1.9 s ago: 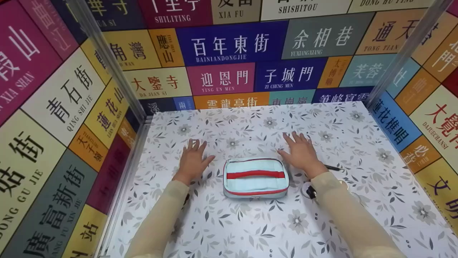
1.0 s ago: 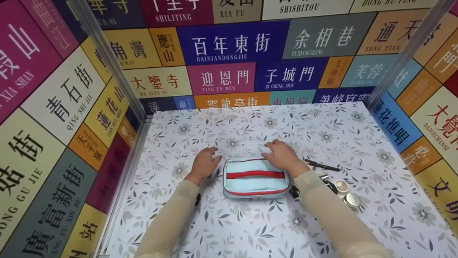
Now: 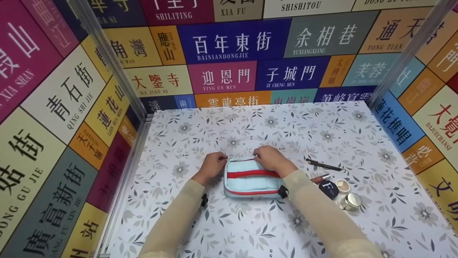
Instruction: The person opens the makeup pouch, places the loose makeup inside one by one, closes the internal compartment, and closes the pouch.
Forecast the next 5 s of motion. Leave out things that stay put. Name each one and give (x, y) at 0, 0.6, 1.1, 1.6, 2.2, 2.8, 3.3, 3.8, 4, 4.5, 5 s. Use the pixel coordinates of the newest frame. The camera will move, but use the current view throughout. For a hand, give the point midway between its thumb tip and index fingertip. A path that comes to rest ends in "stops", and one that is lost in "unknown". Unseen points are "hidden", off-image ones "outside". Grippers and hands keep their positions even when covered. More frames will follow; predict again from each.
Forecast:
left hand: (232, 155) (232, 156) (233, 159) (231, 160) (230, 160) (228, 162) (226, 164) (225, 168) (225, 169) (225, 171) (224, 173)

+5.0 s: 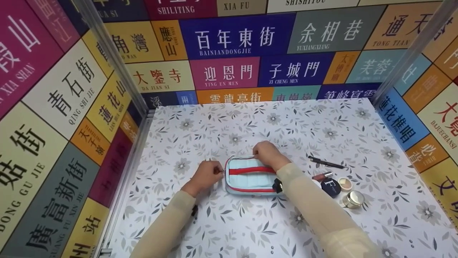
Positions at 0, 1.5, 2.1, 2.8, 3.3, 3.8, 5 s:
left hand: (226, 170) (226, 178) (227, 182) (228, 184) (229, 187) (231, 189) (240, 192)

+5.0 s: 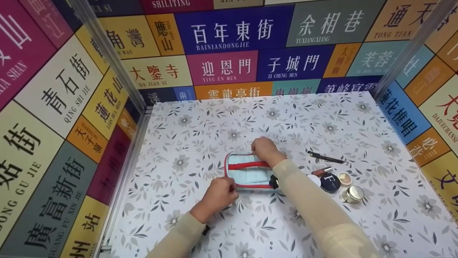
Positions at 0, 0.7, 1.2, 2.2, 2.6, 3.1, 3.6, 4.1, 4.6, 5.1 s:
left hand: (238, 188) (241, 190) (246, 190) (250, 189) (253, 189) (256, 189) (260, 189) (264, 189) (258, 181) (251, 156)

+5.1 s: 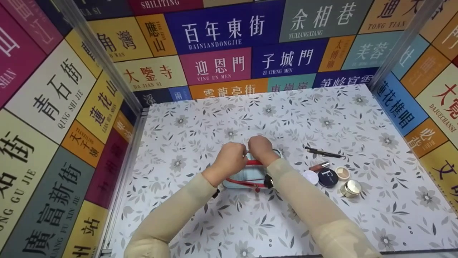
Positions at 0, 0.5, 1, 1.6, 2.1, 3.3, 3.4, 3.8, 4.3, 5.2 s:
left hand: (247, 154) (249, 142) (250, 141) (252, 144) stops
right hand: (258, 145) (257, 146) (256, 145) (267, 139) (266, 150) (260, 181) (260, 181) (260, 182) (262, 182) (259, 185)

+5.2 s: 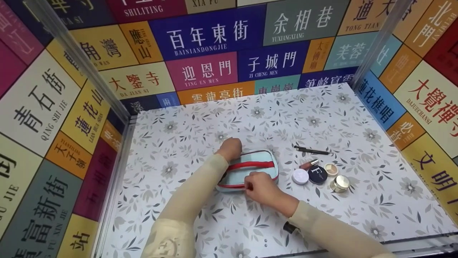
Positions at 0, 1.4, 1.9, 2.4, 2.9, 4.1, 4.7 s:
right hand: (251, 186) (261, 185) (265, 183) (267, 183) (270, 183) (277, 178) (282, 174)

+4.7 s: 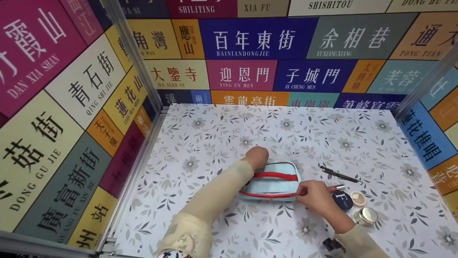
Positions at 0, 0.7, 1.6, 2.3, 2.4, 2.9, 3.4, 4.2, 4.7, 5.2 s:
right hand: (304, 193) (309, 190) (311, 187) (313, 192) (312, 193) (312, 194) (312, 192) (310, 198) (312, 192) (313, 187)

